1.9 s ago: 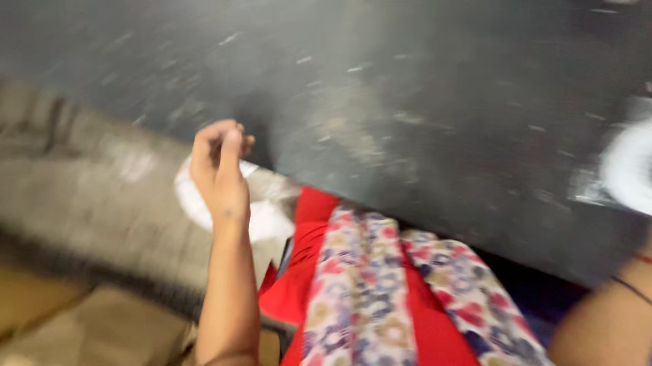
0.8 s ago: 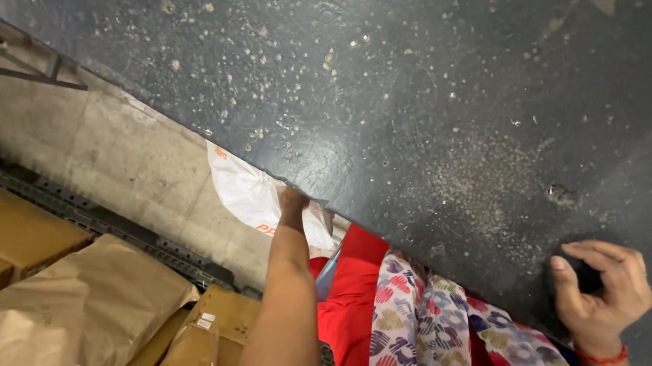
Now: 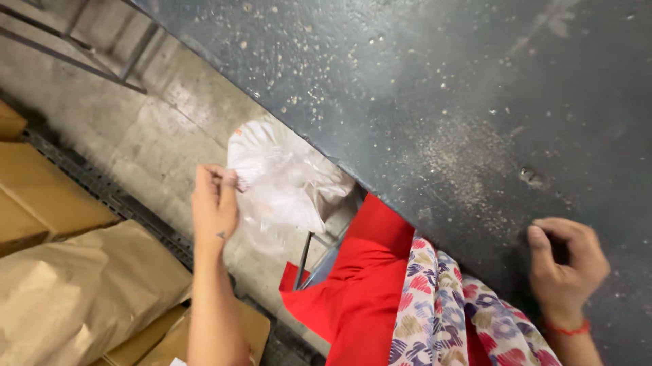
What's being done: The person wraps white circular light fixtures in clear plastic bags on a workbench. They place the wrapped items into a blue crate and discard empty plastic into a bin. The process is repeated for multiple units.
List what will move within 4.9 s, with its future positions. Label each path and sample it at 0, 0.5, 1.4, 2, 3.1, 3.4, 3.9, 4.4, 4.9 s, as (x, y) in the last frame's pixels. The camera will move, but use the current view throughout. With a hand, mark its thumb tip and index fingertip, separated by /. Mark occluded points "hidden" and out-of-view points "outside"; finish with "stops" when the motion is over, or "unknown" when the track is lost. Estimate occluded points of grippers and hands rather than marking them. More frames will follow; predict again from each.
white circular light fixture: hidden outside outside (589, 98) (542, 182) (542, 154) (569, 140) (529, 123) (521, 109)
clear plastic bag: (275, 203) (456, 181) (461, 65) (429, 55) (581, 84) outside (629, 118) (555, 117) (529, 117)
left hand: (239, 175)/(236, 176) (423, 176)/(429, 129) (467, 141)/(475, 113) (439, 101)/(448, 89) (528, 131)/(539, 110) (554, 203)/(599, 179) (559, 203)/(614, 179) (482, 170)/(488, 142) (469, 165)/(468, 139)
right hand: (530, 228)/(535, 228) (485, 169)/(485, 157) (594, 78)/(624, 61) (615, 95)/(621, 75) (545, 190)/(556, 167) (560, 187)/(572, 161) (608, 167)/(598, 131) (591, 133)/(570, 103) (538, 126)/(571, 102)

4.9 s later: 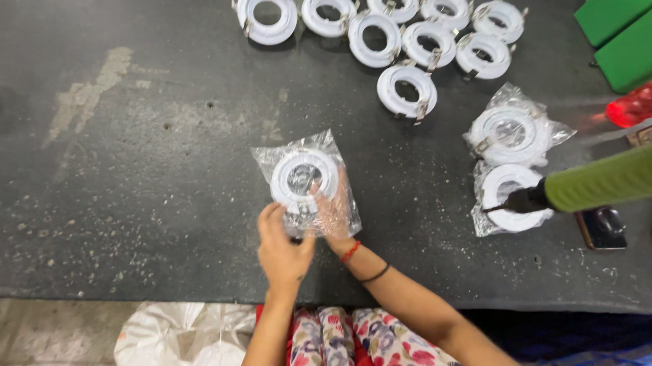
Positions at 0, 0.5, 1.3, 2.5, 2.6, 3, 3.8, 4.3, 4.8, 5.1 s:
white circular light fixture: (305, 180) (306, 181) (301, 205) (358, 329) (365, 337) (367, 339) (362, 341) (365, 295) hidden hidden
clear plastic bag: (308, 183) (305, 188) (306, 218) (363, 332) (366, 332) (371, 336) (367, 338) (365, 297) hidden hidden
left hand: (302, 231)/(286, 216) (282, 233)/(275, 228) (269, 303)/(276, 291) (349, 316)/(364, 305) (347, 322)/(365, 300) (357, 317)/(352, 282) (355, 317)/(340, 302) (315, 300)/(305, 272) (162, 340)/(171, 334) (215, 336)/(215, 333)
right hand: (319, 184)/(328, 162) (303, 217)/(303, 193) (378, 269)/(381, 244) (368, 329)/(373, 303) (368, 315)/(369, 288) (369, 300)/(368, 283) (365, 302)/(367, 296) (384, 260)/(389, 251) unknown

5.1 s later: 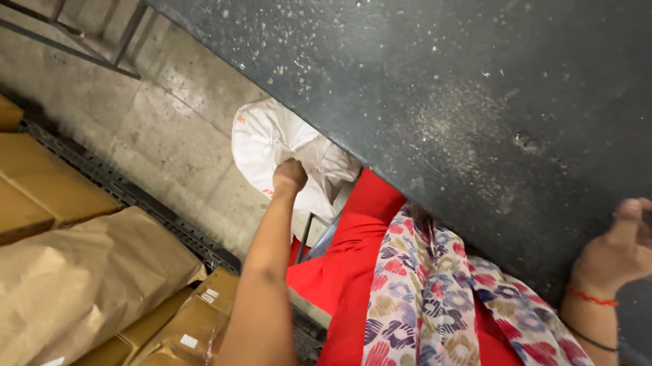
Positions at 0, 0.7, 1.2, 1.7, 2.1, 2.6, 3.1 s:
clear plastic bag: hidden (284, 177) (451, 135) (501, 65) (470, 64) (485, 80) (478, 114)
left hand: (302, 164)/(302, 162) (276, 168)/(267, 149) (417, 131)/(399, 128) (480, 159)/(496, 140) (472, 150)/(469, 125) (525, 160)/(518, 121) (505, 140)/(504, 129)
right hand: (636, 214)/(624, 209) (591, 193)/(591, 195) (505, 152)/(492, 155) (616, 125)/(629, 120) (511, 156)/(520, 147) (498, 149)/(533, 130) (527, 168)/(550, 159)

